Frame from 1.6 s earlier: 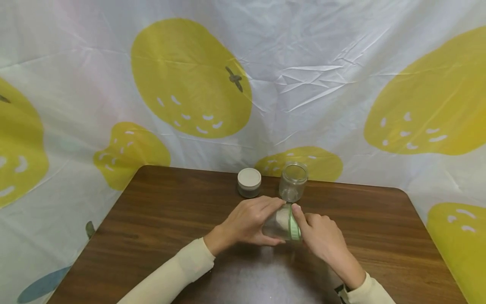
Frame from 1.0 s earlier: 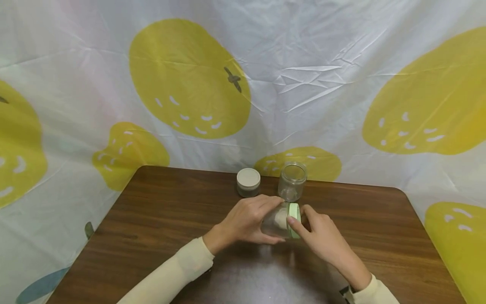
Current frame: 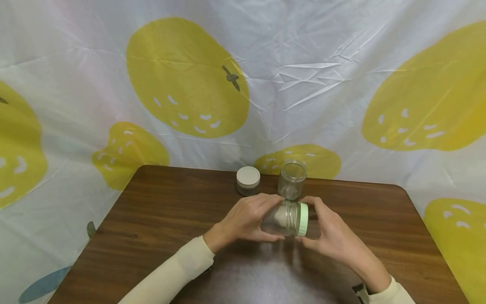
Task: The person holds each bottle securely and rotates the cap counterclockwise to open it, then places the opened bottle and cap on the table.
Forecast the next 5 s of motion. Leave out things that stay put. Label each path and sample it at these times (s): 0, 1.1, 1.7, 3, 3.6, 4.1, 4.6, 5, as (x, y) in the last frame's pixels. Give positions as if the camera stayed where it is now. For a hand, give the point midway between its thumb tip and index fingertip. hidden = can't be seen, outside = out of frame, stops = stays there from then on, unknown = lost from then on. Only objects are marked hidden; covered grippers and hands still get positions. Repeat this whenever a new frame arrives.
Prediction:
wide clear jar: (279, 218) (309, 204) (337, 196) (333, 187) stops
light green lid: (303, 219) (339, 223) (352, 222) (335, 218) (333, 221) (335, 221) (335, 222) (330, 223)
left hand: (283, 215) (311, 204) (335, 194) (333, 182) (334, 184) (334, 185) (338, 182) (344, 170)
right hand: (301, 215) (334, 220) (349, 219) (337, 215) (337, 222) (337, 221) (336, 220) (344, 211)

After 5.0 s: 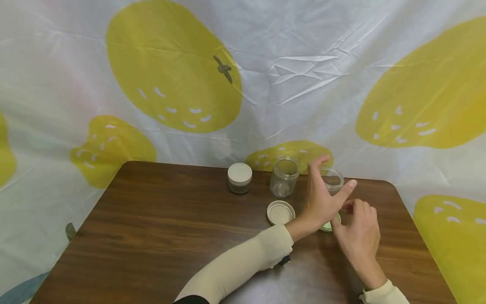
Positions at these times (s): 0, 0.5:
left hand: (338, 168) (280, 151)
right hand: (336, 208) (305, 205)

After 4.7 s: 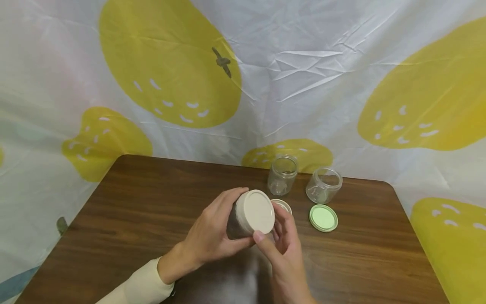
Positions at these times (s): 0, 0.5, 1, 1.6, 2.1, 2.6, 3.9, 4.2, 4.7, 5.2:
small clear jar: (243, 219) (252, 226) (259, 230) (259, 234) (260, 236) (261, 238) (256, 233) (256, 234) (252, 230) (251, 226)
off-white lid: (256, 212) (267, 223) (274, 228) (274, 235) (275, 236) (276, 237) (272, 232) (272, 232) (270, 227) (270, 226)
left hand: (254, 210) (265, 218) (272, 222) (271, 227) (274, 230) (276, 232) (270, 227) (270, 228) (267, 224) (263, 220)
right hand: (263, 213) (268, 220) (271, 222) (270, 225) (273, 222) (282, 231) (277, 214) (275, 223) (268, 219) (268, 218)

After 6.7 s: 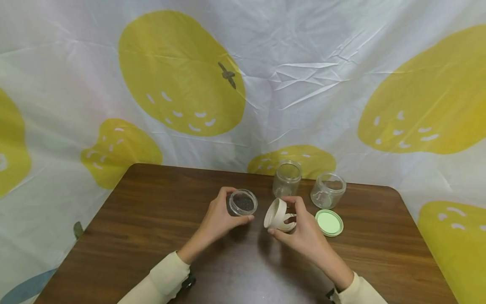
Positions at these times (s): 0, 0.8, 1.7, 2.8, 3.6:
small clear jar: (242, 204) (240, 194) (242, 188) stops
off-white lid: (275, 215) (258, 217) (249, 213) (243, 215) (244, 216)
left hand: (247, 201) (245, 189) (247, 182) stops
right hand: (277, 212) (262, 215) (253, 211) (249, 213) (251, 215)

